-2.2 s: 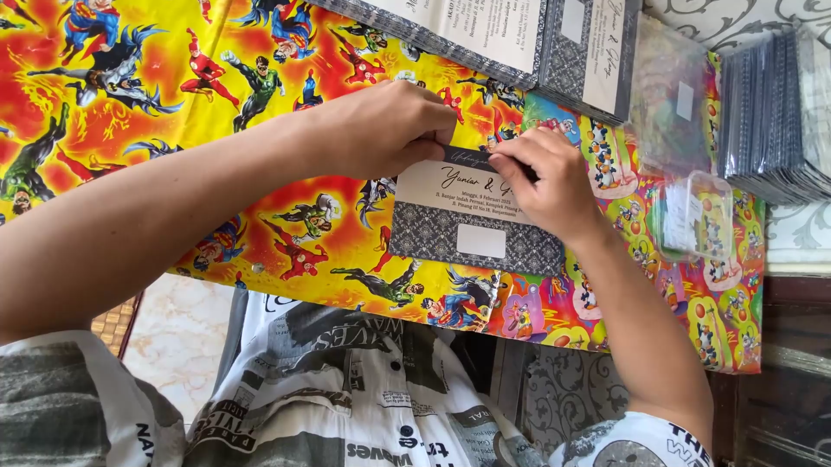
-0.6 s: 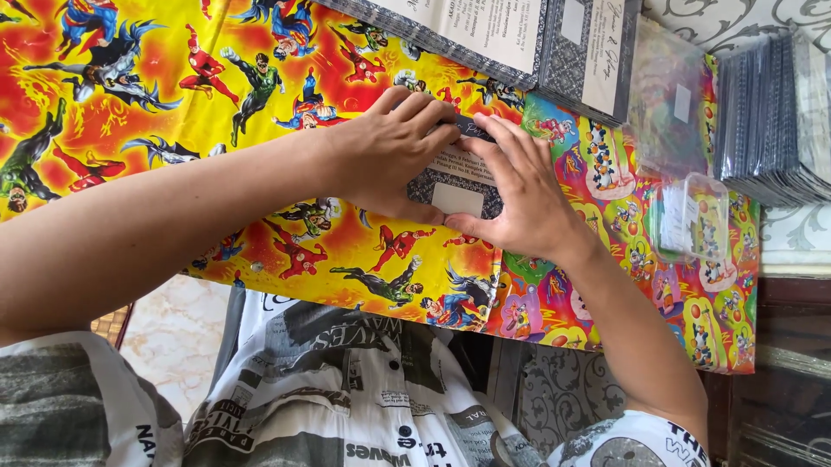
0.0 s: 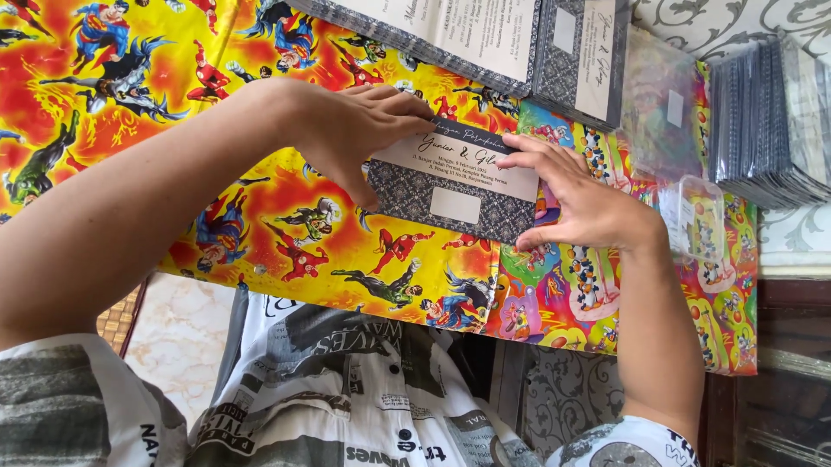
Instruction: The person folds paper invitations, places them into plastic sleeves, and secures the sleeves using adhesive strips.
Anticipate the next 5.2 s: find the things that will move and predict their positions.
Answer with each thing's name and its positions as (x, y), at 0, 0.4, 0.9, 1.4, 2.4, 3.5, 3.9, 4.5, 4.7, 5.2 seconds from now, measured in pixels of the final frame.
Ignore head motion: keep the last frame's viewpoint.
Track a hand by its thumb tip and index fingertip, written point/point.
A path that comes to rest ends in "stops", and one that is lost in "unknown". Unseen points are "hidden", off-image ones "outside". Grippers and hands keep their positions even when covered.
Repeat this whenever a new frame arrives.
folded navy and cream invitation card: (453, 176) (454, 175) (455, 174) (454, 173) (453, 173) (457, 172) (456, 172) (454, 173) (440, 166) (403, 145)
left hand: (373, 209)/(435, 124) (439, 228)/(458, 109) (378, 221)/(446, 114) (398, 222)/(450, 119) (423, 225)/(434, 126) (420, 221)/(428, 132) (381, 215)/(397, 122) (369, 216)/(389, 114) (395, 223)/(428, 144) (393, 213)/(431, 134)
right hand: (518, 249)/(498, 168) (453, 229)/(460, 153) (511, 244)/(506, 179) (522, 246)/(511, 177) (494, 245)/(499, 165) (472, 242)/(491, 154) (526, 242)/(530, 173) (525, 249)/(521, 172) (493, 241)/(493, 157) (616, 159)/(664, 123)

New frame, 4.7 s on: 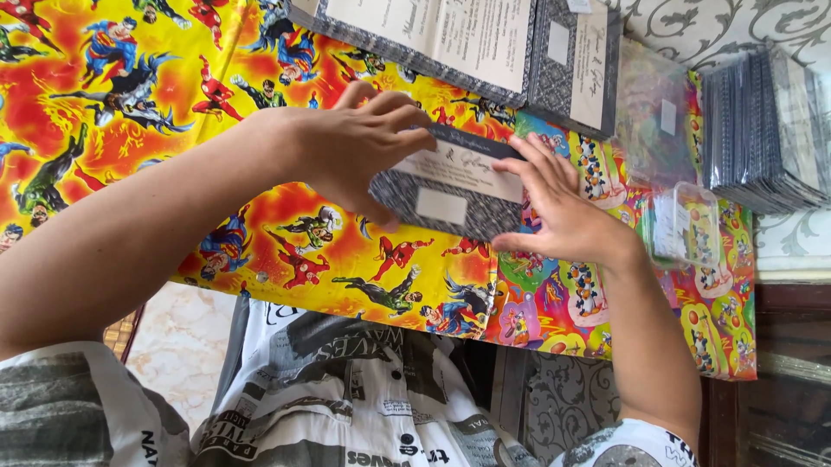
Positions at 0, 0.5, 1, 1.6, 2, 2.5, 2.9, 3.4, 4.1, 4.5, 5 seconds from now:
folded navy and cream invitation card: (439, 175) (404, 155) (397, 148) stops
clear plastic sleeve: hidden hidden (653, 112) (656, 114) (654, 114) (653, 112) (684, 95) (603, 87) (533, 135) (490, 104) (442, 112)
left hand: (395, 231)/(428, 153) (393, 221)/(430, 144) (392, 215)/(425, 133) (392, 214)/(424, 132) (393, 213)/(426, 134) (393, 213)/(425, 134) (394, 214)/(426, 134) (409, 212)/(426, 141) (452, 169)/(432, 166) (453, 73)/(442, 103) (410, 53)/(396, 62)
right hand: (491, 248)/(491, 166) (612, 168)/(658, 133) (643, 152)/(638, 155) (692, 124)/(685, 125) (661, 127)/(661, 127) (672, 126)/(680, 123) (754, 116)/(760, 106) (676, 101)/(705, 96) (606, 125)/(609, 126) (562, 142)/(557, 123) (528, 174)/(520, 152)

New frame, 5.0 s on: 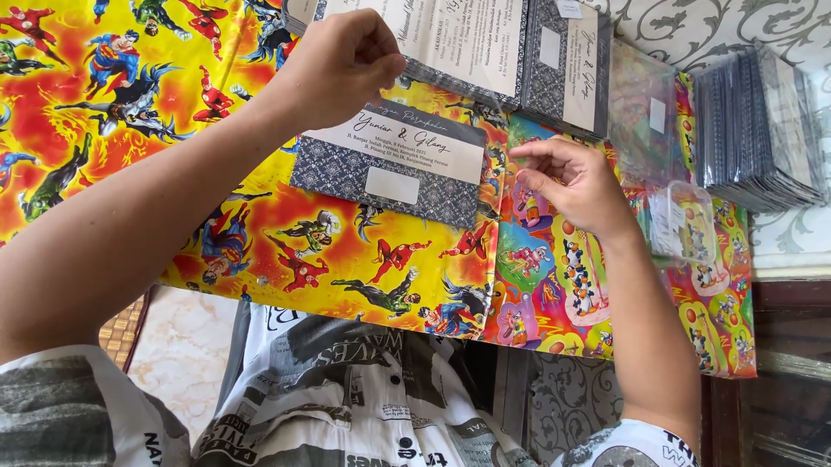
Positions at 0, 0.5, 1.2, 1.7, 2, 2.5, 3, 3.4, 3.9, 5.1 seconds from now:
clear plastic sleeve: (435, 117) (425, 126) (393, 175) (387, 172) stops
left hand: (403, 60)/(389, 69) (392, 65)/(385, 55) (442, 194)/(447, 163) (438, 213)/(452, 179) (435, 212)/(455, 182) (433, 211)/(456, 185) (432, 213)/(456, 185) (435, 211)/(456, 185) (434, 212)/(455, 185) (446, 225)/(462, 180)
right hand: (521, 175)/(513, 154) (516, 178)/(513, 169) (486, 197)/(479, 191) (482, 188)/(476, 181) (481, 189)/(476, 183) (474, 205)/(470, 204) (466, 216)/(454, 210) (465, 228)/(464, 225) (462, 227)/(459, 218) (466, 215)/(463, 213)

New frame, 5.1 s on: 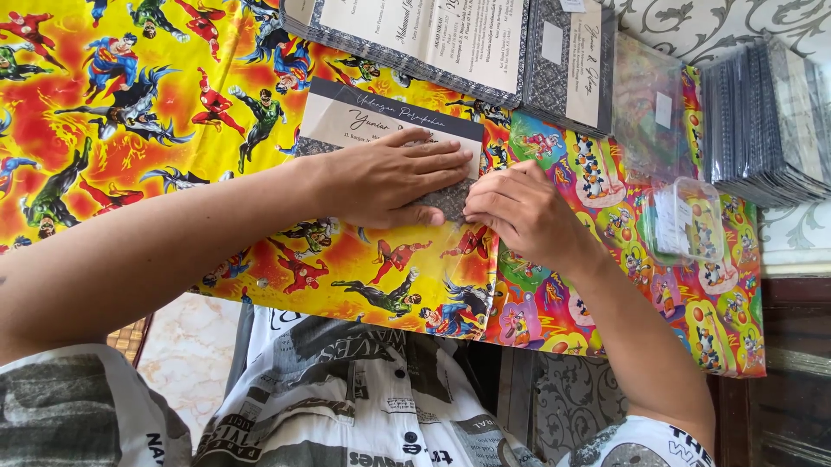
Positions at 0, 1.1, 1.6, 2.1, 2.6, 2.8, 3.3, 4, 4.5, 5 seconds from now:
folded navy and cream invitation card: (388, 152) (377, 138) (376, 137) stops
left hand: (446, 224)/(462, 179) (442, 194)/(459, 123) (438, 217)/(470, 150) (440, 214)/(465, 140) (444, 206)/(454, 121) (445, 204)/(453, 118) (444, 218)/(465, 150) (446, 212)/(460, 141) (446, 229)/(459, 139) (445, 224)/(456, 137)
right hand: (467, 214)/(464, 212) (487, 188)/(488, 181) (486, 180)/(469, 177) (498, 165)/(482, 168) (494, 171)/(496, 138) (497, 164)/(487, 147) (475, 187)/(462, 183) (479, 197)/(472, 164) (463, 212)/(450, 205) (485, 203)/(481, 202)

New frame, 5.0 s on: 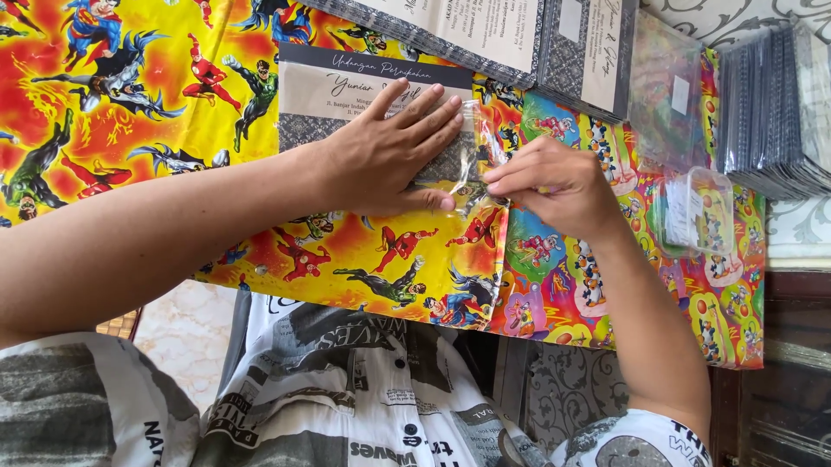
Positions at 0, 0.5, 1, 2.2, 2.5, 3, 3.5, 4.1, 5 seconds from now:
folded navy and cream invitation card: (375, 112) (375, 112) (397, 121) (457, 171) (459, 169) (585, 157) (557, 203) (560, 202) (547, 184)
clear plastic sleeve: (383, 144) (381, 142) (357, 137) (360, 140) (360, 139) (357, 139) (368, 148) (370, 151) (370, 155)
left hand: (453, 212)/(465, 118) (440, 202)/(454, 107) (408, 187)/(434, 109) (435, 197)/(452, 118) (440, 195)/(456, 114) (443, 194)/(453, 116) (442, 209)/(464, 158) (443, 212)/(468, 148) (446, 217)/(472, 142)
right hand: (495, 190)/(491, 190) (502, 163)/(494, 158) (483, 183)/(487, 170) (536, 148)/(543, 123) (534, 145)/(528, 123) (666, 121)/(687, 85) (608, 135)/(595, 134) (608, 137)/(595, 138) (608, 128)/(598, 128)

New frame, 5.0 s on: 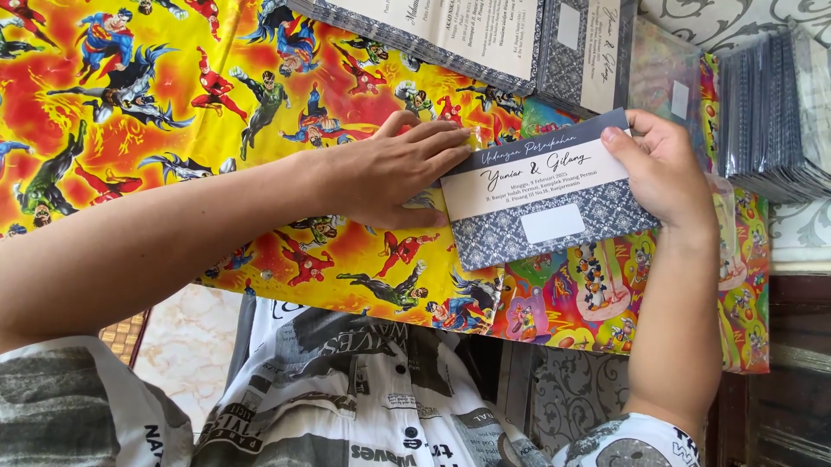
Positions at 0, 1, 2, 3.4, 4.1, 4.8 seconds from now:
folded navy and cream invitation card: (547, 189) (530, 171) (478, 172) (496, 160) (509, 154) (505, 169)
clear plastic sleeve: (373, 162) (370, 163) (371, 158) (366, 144) stops
left hand: (447, 223)/(472, 149) (455, 221)/(473, 138) (461, 213)/(476, 130) (456, 202)/(464, 119) (458, 198)/(464, 117) (469, 163)/(468, 83)
right hand: (607, 133)/(597, 134) (604, 123)/(604, 106) (533, 152)/(535, 114) (542, 149)/(558, 99) (565, 144)/(585, 94) (562, 155)/(575, 107)

